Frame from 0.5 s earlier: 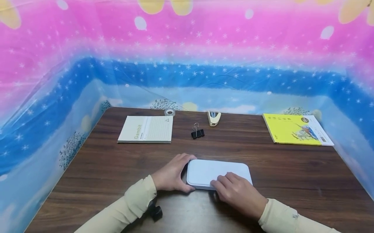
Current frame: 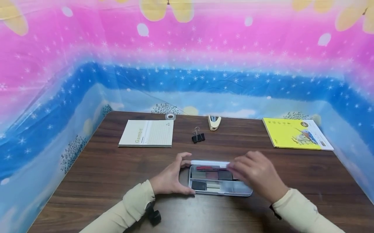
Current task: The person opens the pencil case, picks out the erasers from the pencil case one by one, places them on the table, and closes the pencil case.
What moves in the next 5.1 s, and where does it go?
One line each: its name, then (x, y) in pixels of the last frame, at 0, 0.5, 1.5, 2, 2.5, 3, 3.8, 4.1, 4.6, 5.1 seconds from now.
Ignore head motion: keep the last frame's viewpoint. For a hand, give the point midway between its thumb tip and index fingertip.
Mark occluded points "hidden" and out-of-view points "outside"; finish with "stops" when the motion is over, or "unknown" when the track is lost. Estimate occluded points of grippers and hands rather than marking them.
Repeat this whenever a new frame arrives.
white pencil case: (220, 177) (221, 168) stops
pink eraser: (237, 175) (237, 175) (237, 175) (239, 174) (239, 173) (264, 148) stops
right hand: (222, 165) (236, 139) (239, 142) (237, 172) (237, 171) (258, 148) (259, 149) (255, 147) (223, 169) (222, 173)

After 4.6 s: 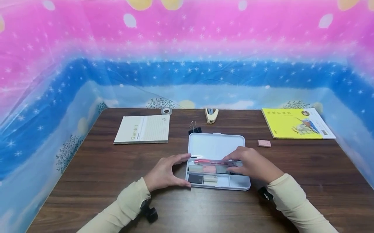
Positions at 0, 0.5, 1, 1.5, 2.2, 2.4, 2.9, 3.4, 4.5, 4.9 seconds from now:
gray eraser: (222, 169) (223, 169) (242, 148) (282, 145) stops
pink eraser: (209, 169) (209, 169) (209, 169) (209, 169) (209, 169) (209, 169) (209, 169) (210, 168) (243, 143) (264, 149)
right hand: (220, 163) (219, 168) (240, 150) (277, 145) (275, 144) (275, 143) (230, 152) (207, 167) (240, 147) (260, 150)

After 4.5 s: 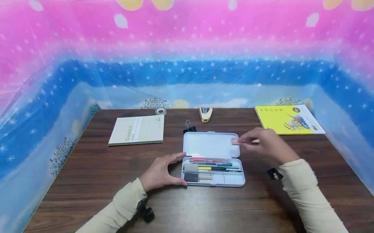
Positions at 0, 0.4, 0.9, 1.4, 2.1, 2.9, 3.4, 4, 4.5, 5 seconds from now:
pink eraser: (236, 140) (257, 145) (260, 147) stops
pale gray-green eraser: (191, 167) (191, 167) (191, 167) (191, 167) (191, 167) (199, 162) (262, 141) (277, 150) stops
right hand: (234, 144) (254, 147) (255, 148) (246, 144) (193, 166) (199, 160) (258, 141) (272, 148) (272, 147) (227, 151)

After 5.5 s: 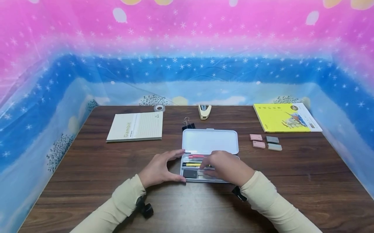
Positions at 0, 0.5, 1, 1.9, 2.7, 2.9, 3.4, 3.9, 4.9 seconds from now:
white eraser: (203, 173) (204, 172) (204, 172) (204, 172) (229, 149) (250, 144) (257, 153) stops
right hand: (199, 169) (202, 173) (202, 173) (202, 173) (225, 151) (245, 145) (251, 152) (251, 152) (190, 173)

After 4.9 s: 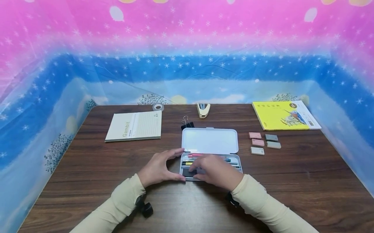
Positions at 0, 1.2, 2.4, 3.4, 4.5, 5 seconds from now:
black eraser: (189, 172) (223, 156) (275, 153) stops
lilac eraser: hidden (190, 174) (190, 174) (187, 174) (189, 173) (225, 153)
right hand: (189, 171) (222, 157) (263, 151) (188, 173) (185, 172) (221, 155)

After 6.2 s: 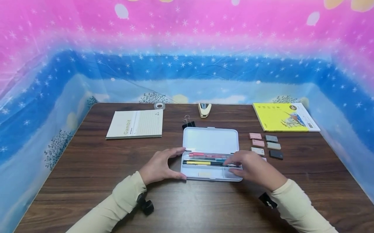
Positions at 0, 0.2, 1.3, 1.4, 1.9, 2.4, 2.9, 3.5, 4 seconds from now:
white pencil case: (212, 155) (211, 155) (212, 155) (212, 155) (212, 155) (212, 155) (212, 156) (212, 156) (213, 163)
cream eraser: (205, 174) (205, 174) (205, 173) (212, 167) (278, 163) (278, 165) hidden hidden hidden
right hand: (222, 165) (208, 171) (204, 171) (212, 166) (274, 163) (272, 164) (251, 151) (233, 133) (239, 144)

